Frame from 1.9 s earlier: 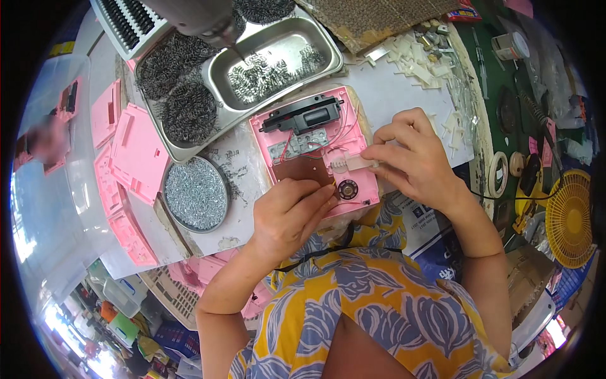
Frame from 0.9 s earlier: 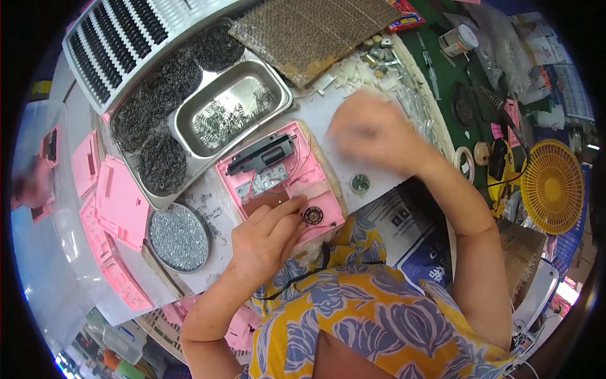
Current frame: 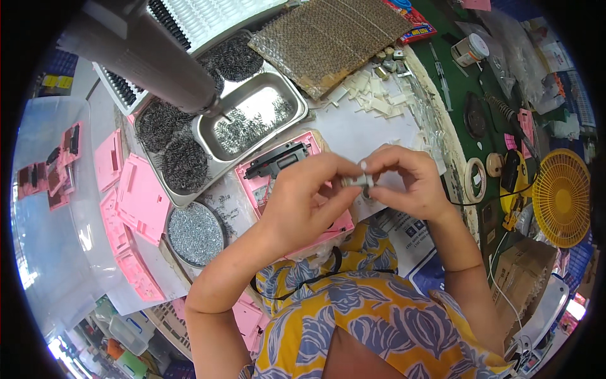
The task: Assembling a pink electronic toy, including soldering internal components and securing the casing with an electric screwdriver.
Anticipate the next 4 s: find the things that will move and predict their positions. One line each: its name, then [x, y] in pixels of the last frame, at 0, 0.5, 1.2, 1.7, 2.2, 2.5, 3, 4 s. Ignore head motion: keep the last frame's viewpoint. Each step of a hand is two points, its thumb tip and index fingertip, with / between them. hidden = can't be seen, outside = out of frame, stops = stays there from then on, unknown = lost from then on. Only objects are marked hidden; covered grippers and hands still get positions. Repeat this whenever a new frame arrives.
small silver motor: [358, 180] [381, 173] [387, 182] [376, 189] [372, 190] [370, 190] [353, 203] [367, 192]
left hand: [352, 191]/[357, 174] [323, 116]/[315, 105] [310, 81]/[304, 77] [300, 93]/[296, 86] [314, 80]/[307, 76] [307, 77]/[299, 75] [331, 224]/[335, 211] [315, 225]/[315, 218]
right hand: [370, 186]/[368, 167] [396, 183]/[367, 159] [392, 195]/[382, 170] [383, 199]/[372, 179] [382, 199]/[371, 179] [380, 200]/[370, 179] [368, 212]/[342, 183] [372, 205]/[360, 171]

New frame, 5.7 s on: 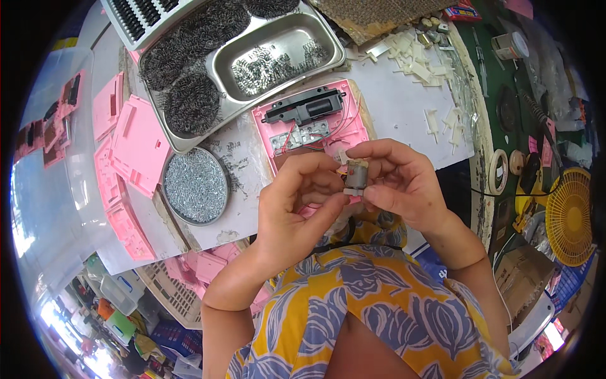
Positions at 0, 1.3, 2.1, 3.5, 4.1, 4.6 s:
small silver motor: [356, 176] [353, 182] [348, 125] stops
black-handled soldering iron: [546, 133] [546, 133] [546, 133] [546, 133] [546, 136] [486, 167]
left hand: [341, 197]/[334, 160] [331, 192]/[329, 177] [295, 155]/[289, 149] [339, 161]/[343, 145] [331, 148]/[331, 143] [340, 143]/[338, 137]
right hand: [362, 194]/[345, 148] [374, 197]/[363, 185] [359, 131]/[355, 114] [361, 165]/[360, 157] [539, 129]/[542, 129] [491, 168]/[495, 161]

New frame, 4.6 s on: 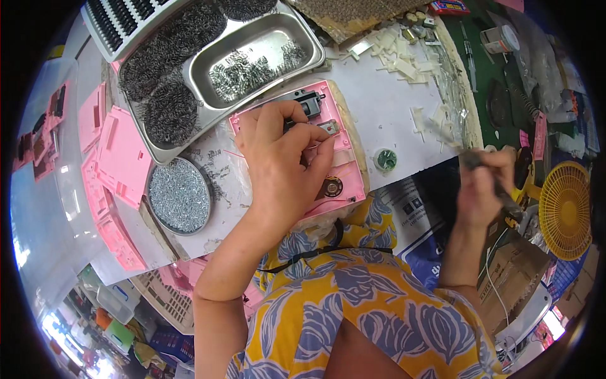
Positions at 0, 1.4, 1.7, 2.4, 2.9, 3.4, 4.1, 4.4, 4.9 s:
black-handled soldering iron: [476, 166] [428, 142] [439, 140] [417, 148] [400, 141] [399, 143] [390, 150] stops
left hand: [323, 146]/[320, 141] [335, 160]/[335, 148] [331, 169]/[331, 160] [317, 141]/[316, 131] stops
right hand: [481, 166]/[485, 159] [432, 157]/[444, 145] [442, 155]/[454, 143] [422, 170]/[436, 156] [408, 167]/[423, 154] [408, 169]/[423, 154] [394, 177]/[413, 161] stops

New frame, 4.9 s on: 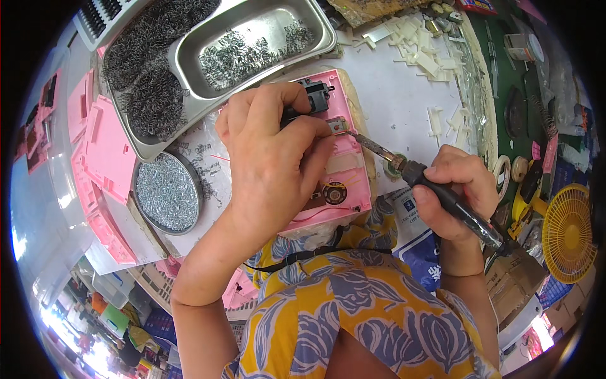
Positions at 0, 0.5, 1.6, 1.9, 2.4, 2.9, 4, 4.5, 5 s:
black-handled soldering iron: [419, 177] [417, 179] [431, 179] [426, 171] [449, 129] [399, 101] [398, 111] [462, 156] [441, 158]
right hand: [408, 187]/[431, 171] [407, 189]/[429, 173] [419, 187]/[442, 174] [416, 181]/[437, 166] [434, 146]/[437, 103] [360, 130]/[373, 79] [361, 137]/[383, 88] [475, 184]/[478, 141] [450, 171]/[446, 145]

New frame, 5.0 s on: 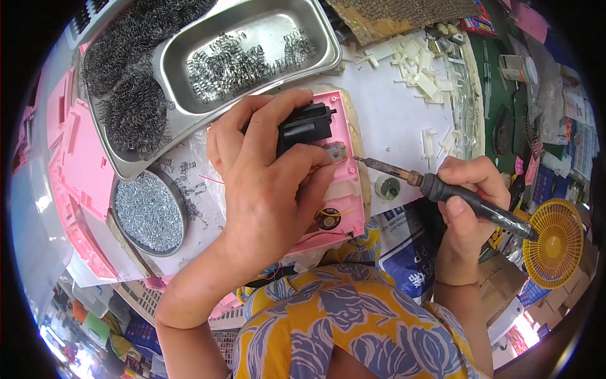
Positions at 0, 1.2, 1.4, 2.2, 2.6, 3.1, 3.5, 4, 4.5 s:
black-handled soldering iron: [438, 189] [418, 212] [438, 201] [435, 205] [434, 202] [430, 200] [424, 199] [418, 199] [419, 200]
left hand: [316, 170]/[313, 160] [316, 169]/[315, 158] [317, 169]/[315, 159] [314, 169]/[314, 159] [315, 171]/[314, 160] [322, 164]/[317, 159] stops
right hand: [448, 203]/[443, 175] [416, 225]/[424, 204] [436, 219]/[449, 194] [432, 222]/[442, 197] [433, 219]/[443, 194] [427, 217]/[437, 190] [422, 213]/[430, 188] [415, 212]/[424, 189] [415, 215]/[425, 191]

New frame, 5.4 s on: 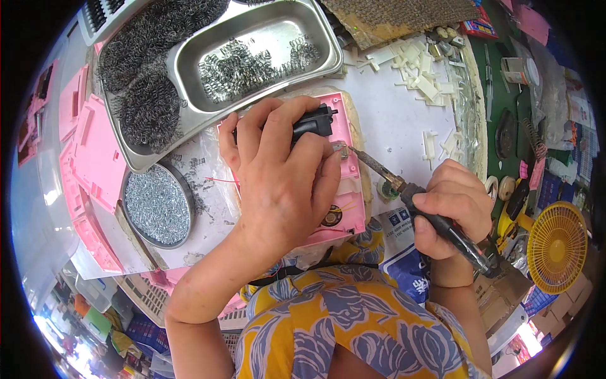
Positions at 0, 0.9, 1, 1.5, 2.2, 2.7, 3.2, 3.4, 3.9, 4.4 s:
black-handled soldering iron: [417, 200] [408, 197] [408, 197] [423, 194] [423, 199] [430, 197] [431, 196] [428, 196] [417, 196] [410, 194]
left hand: [327, 157]/[318, 153] [324, 157]/[319, 153] [325, 157]/[319, 153] [328, 156]/[319, 152] [329, 160]/[320, 154] [328, 181]/[330, 166] [323, 163]/[322, 158] stops
right hand: [414, 210]/[419, 199] [404, 209]/[409, 196] [405, 209]/[409, 197] [417, 207]/[424, 194] [419, 213]/[428, 198] [426, 211]/[435, 195] [428, 208]/[436, 195] [426, 209]/[432, 196] [415, 208]/[419, 195] [411, 206]/[414, 192]

